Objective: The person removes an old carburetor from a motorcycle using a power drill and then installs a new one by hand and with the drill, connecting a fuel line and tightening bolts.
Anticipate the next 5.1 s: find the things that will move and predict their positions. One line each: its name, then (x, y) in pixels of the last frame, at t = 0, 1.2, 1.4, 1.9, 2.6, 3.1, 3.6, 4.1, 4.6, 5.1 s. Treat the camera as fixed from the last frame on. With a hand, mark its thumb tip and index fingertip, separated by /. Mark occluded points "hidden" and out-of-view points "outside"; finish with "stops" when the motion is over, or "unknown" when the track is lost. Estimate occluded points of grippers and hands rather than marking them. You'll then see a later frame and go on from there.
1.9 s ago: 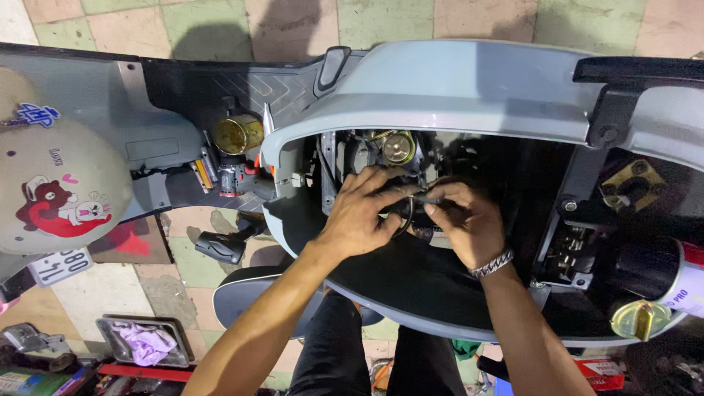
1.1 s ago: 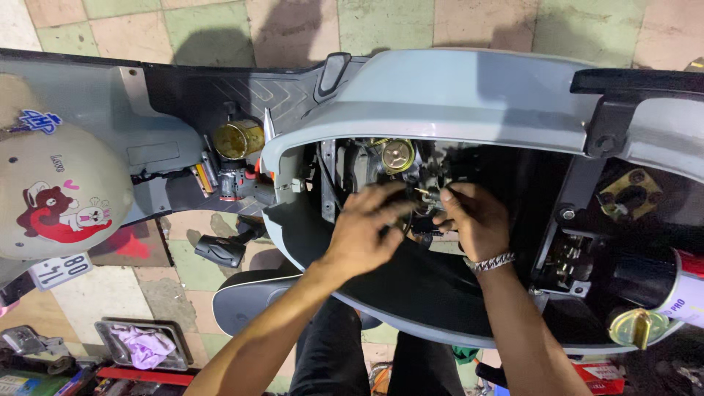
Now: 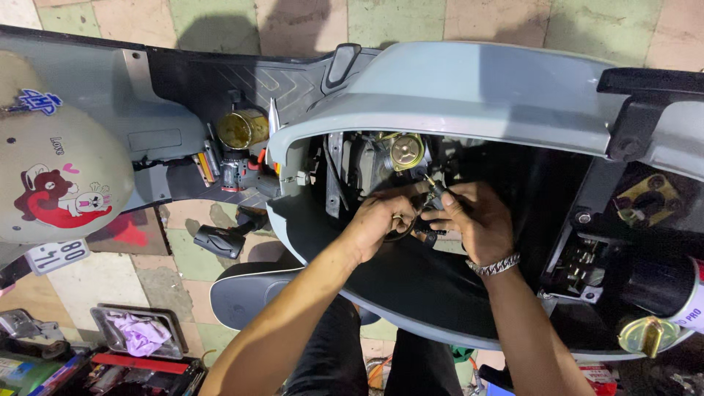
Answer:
metal carburetor with brass cap: (407, 156) (407, 156) (407, 156) (407, 156) (407, 156) (407, 156) (408, 153) (410, 160) (419, 160) (423, 159)
black rubber fuel hose: (440, 192) (430, 214) (434, 212) (437, 204) (452, 199) (447, 198) (457, 181) (442, 190) (437, 190) (437, 195)
left hand: (410, 207)/(411, 209) (394, 228)/(413, 202) (393, 234)/(412, 203) (358, 218)/(365, 189) (303, 195)/(302, 195) (345, 197)/(363, 174) (423, 139)/(377, 129) (427, 165)/(372, 126) (445, 168)/(387, 129) (447, 168)/(416, 144)
right hand: (447, 194)/(448, 191) (423, 222)/(426, 210) (424, 220)/(429, 206) (432, 210)/(438, 196) (436, 204)/(443, 191) (436, 203)/(443, 190) (452, 183)/(456, 174) (438, 193)/(448, 186) (431, 196)/(446, 187) (431, 197)/(444, 185)

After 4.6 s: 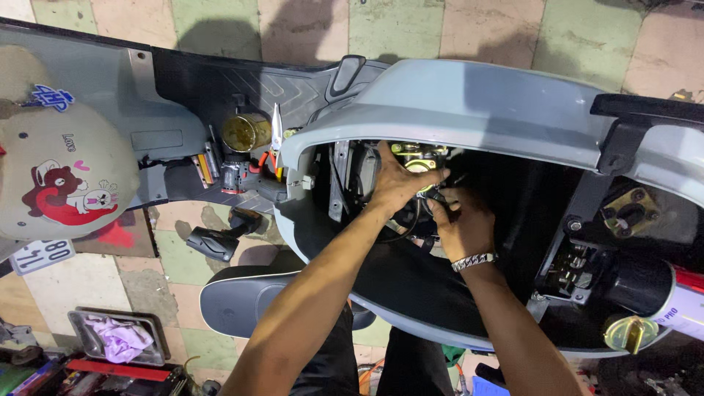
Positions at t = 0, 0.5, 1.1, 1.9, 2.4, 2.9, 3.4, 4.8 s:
black rubber fuel hose: (437, 197) (437, 201) (435, 202) (427, 205) (430, 204) (428, 202) (427, 220) hidden
left hand: (446, 176)/(390, 137) (446, 176)/(416, 152) (442, 176)/(419, 156) (439, 171)/(425, 153) (447, 174)/(425, 154) (441, 173)/(408, 148) (401, 172)/(407, 165) (397, 173)/(401, 158)
right hand: (431, 202)/(445, 194) (431, 203)/(443, 191) (429, 207)/(440, 194) (419, 210)/(431, 196) (424, 203)/(442, 206) (426, 202)/(437, 206) (413, 220)/(419, 213) (403, 207)/(442, 158)

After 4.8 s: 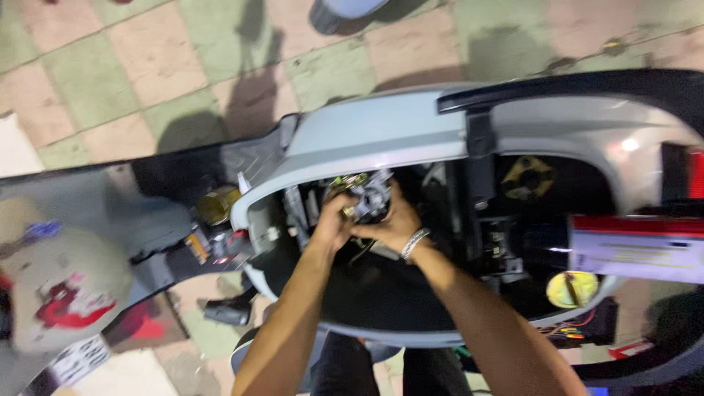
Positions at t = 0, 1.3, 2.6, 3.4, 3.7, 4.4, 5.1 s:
metal carburetor with brass cap: (367, 196) (350, 212) (370, 204) stops
black rubber fuel hose: hidden (373, 242) (391, 254) stops
left hand: (348, 203)/(350, 188) (325, 186)/(343, 186) (338, 176)/(353, 172) (362, 234)/(352, 240) (363, 237)/(353, 246) (369, 235)/(362, 241) (370, 241)/(357, 240)
right hand: (354, 232)/(382, 179) (360, 233)/(344, 247) (360, 198)/(407, 177) (351, 198)/(375, 185) (350, 205)/(385, 189) (356, 198)/(392, 187) (357, 189)/(393, 180)

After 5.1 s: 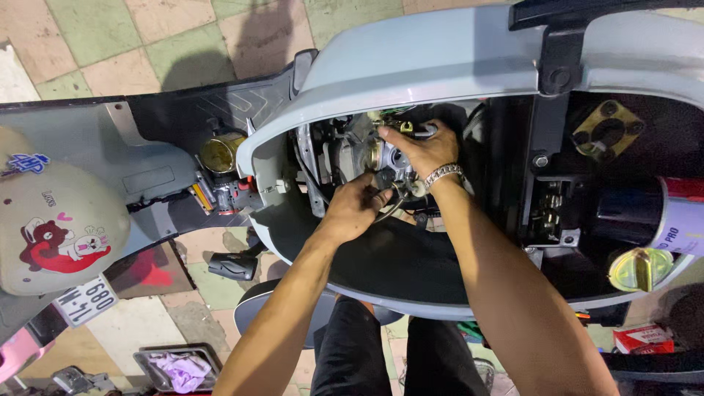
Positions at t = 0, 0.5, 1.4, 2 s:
metal carburetor with brass cap: (393, 146) (391, 148) (366, 147) (405, 141)
black rubber fuel hose: (414, 211) (414, 211) (421, 181) (431, 193)
left hand: (392, 194)/(376, 193) (389, 186)/(372, 198) (367, 150)/(355, 131) (428, 150)/(399, 133)
right hand: (381, 132)/(422, 126) (383, 128)/(401, 133) (433, 169)/(441, 172) (445, 172)/(433, 175)

